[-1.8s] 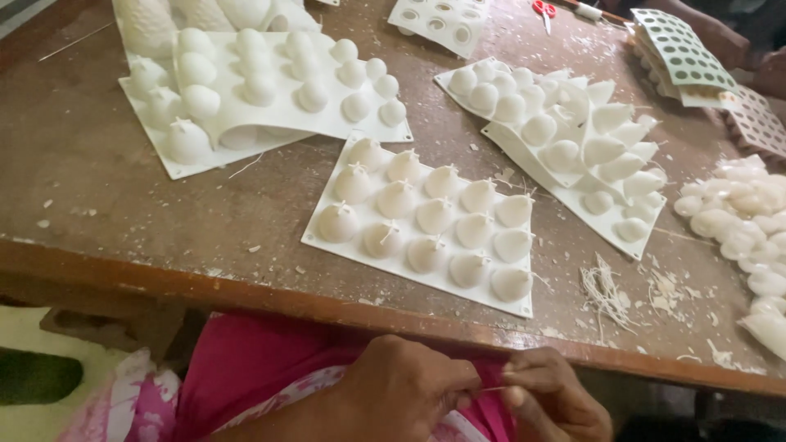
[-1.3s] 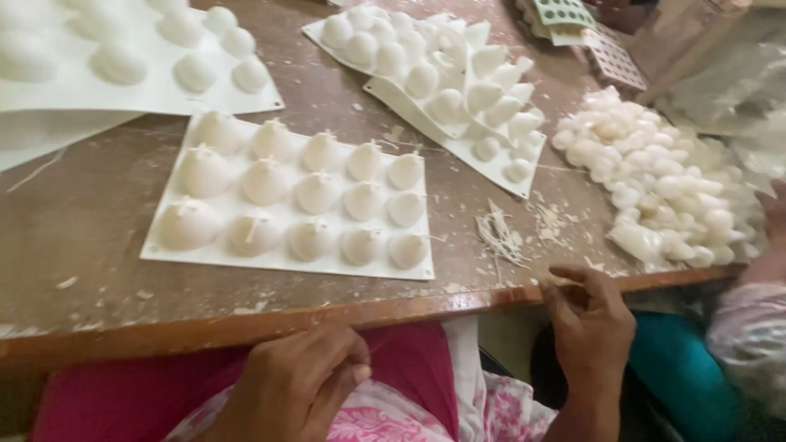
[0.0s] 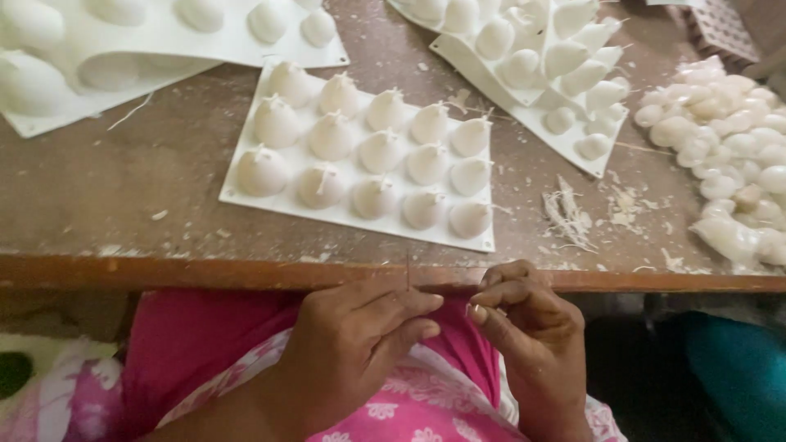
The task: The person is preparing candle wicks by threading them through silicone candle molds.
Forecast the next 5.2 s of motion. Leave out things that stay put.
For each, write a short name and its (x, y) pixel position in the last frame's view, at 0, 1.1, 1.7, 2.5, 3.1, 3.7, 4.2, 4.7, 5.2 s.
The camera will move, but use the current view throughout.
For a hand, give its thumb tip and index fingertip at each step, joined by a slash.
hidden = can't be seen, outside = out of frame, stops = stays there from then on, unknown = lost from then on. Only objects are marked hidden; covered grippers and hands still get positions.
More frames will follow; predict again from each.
thin metal needle: (408, 268) (409, 303) (419, 318) (442, 328) (419, 316) (421, 326) (425, 328) (426, 329) (436, 332)
short white wick: (473, 308) (420, 337) (443, 323) (460, 334) (438, 333) (438, 320) (439, 322) (439, 323) (444, 325)
left hand: (426, 325)/(430, 301) (410, 351)/(412, 334) (411, 352)/(425, 336) (406, 364)/(417, 363) (406, 330)/(411, 317) (406, 354)/(417, 343) (409, 355)/(417, 346) (411, 356)/(419, 349) (427, 361)/(434, 354)
right hand: (476, 312)/(480, 302) (430, 346)/(421, 337) (450, 332)/(445, 326) (469, 319)/(468, 312) (442, 322)/(443, 317) (444, 323)/(442, 318) (443, 326)/(444, 324) (444, 328)/(443, 324) (457, 331)/(456, 323)

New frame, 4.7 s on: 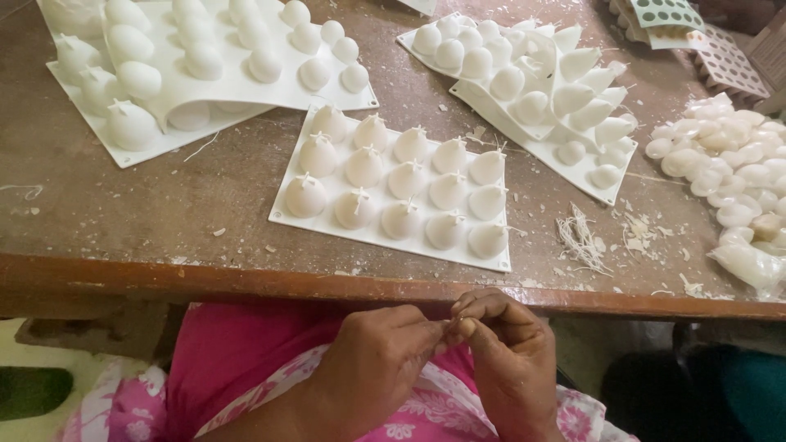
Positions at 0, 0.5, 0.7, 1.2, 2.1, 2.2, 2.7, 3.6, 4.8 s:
thin metal needle: (447, 322) (456, 323) hidden hidden hidden hidden hidden (438, 305) hidden
short white wick: (458, 319) (463, 321) (479, 342) (485, 339) (467, 314) (465, 311) (454, 296) (438, 304) hidden
left hand: (434, 346)/(441, 340) (448, 349)/(455, 343) (451, 345)/(456, 342) (454, 344)/(459, 335) (458, 313)/(464, 301) (449, 314)/(455, 306) (431, 305)/(434, 294) (432, 308)/(425, 299) (423, 327)/(430, 307)
right hand: (463, 324)/(462, 320) (475, 326)/(474, 319) (476, 323)/(474, 318) (485, 315)/(480, 307) (472, 299)/(474, 304) (462, 299)/(466, 303) (494, 290)/(487, 285) (452, 322)/(453, 304) (455, 318)/(446, 320)

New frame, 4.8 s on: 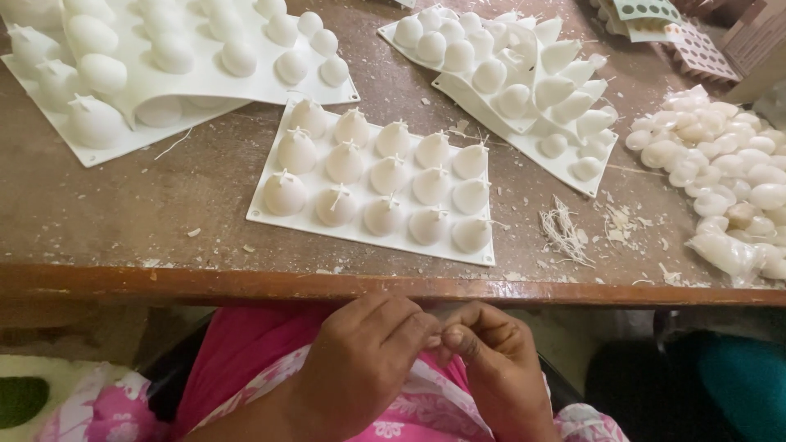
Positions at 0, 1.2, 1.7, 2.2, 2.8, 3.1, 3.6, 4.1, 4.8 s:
short white wick: hidden (444, 324) (451, 337) (455, 340) (454, 340) (455, 340) (446, 333) stops
left hand: (420, 346)/(428, 326) (436, 340)/(434, 324) (435, 343)/(434, 328) (437, 344)/(433, 332) (435, 347)/(432, 335) (433, 345)/(431, 334) (436, 345)/(434, 333) stops
right hand: (453, 332)/(443, 333) (470, 316)/(465, 310) stops

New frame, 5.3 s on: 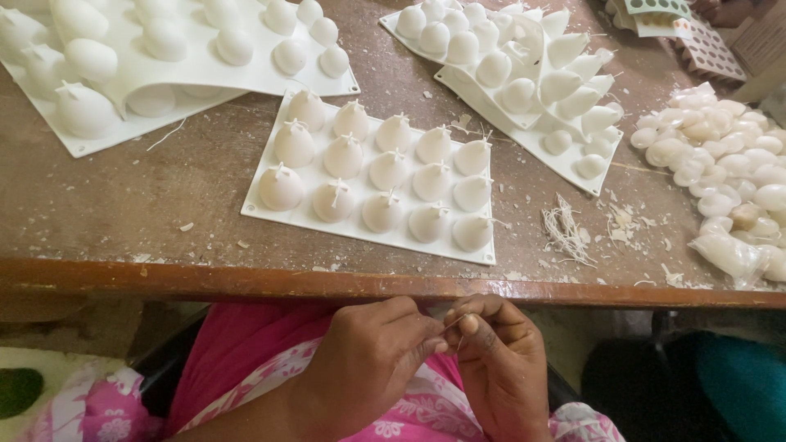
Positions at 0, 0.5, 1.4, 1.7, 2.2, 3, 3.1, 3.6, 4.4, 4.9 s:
thin metal needle: (451, 324) (449, 328) hidden hidden (430, 361) (565, 186) (530, 181) (509, 168) (491, 169) (500, 125)
short white wick: (446, 334) hidden hidden (456, 320) (453, 317) (592, 168) (574, 158) (538, 163) (494, 168) (462, 132)
left hand: (439, 347)/(438, 334) (441, 349)/(438, 334) (456, 330)/(448, 310) (450, 324)/(441, 308) (448, 311)/(436, 311) (472, 167)/(470, 169) (471, 164)/(467, 167) (471, 169)/(464, 174) (481, 171)/(472, 171) (480, 139)/(469, 130)
right hand: (473, 320)/(464, 311) (472, 322)/(464, 313) (452, 330)/(443, 320) (457, 330)/(451, 324) (456, 325)/(446, 322) (596, 174)/(596, 169) (579, 166)/(579, 163) (544, 163)/(550, 160) (501, 170)/(511, 165) (495, 202)/(486, 184)

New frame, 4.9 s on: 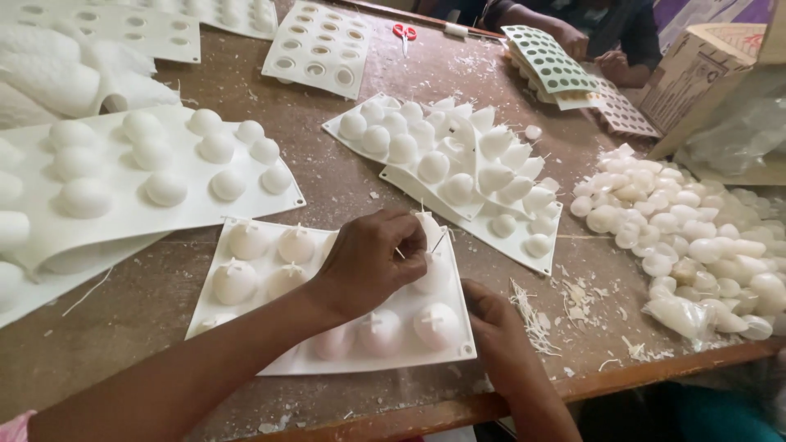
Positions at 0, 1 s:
right hand: (447, 307)/(437, 285) (438, 294)/(425, 278)

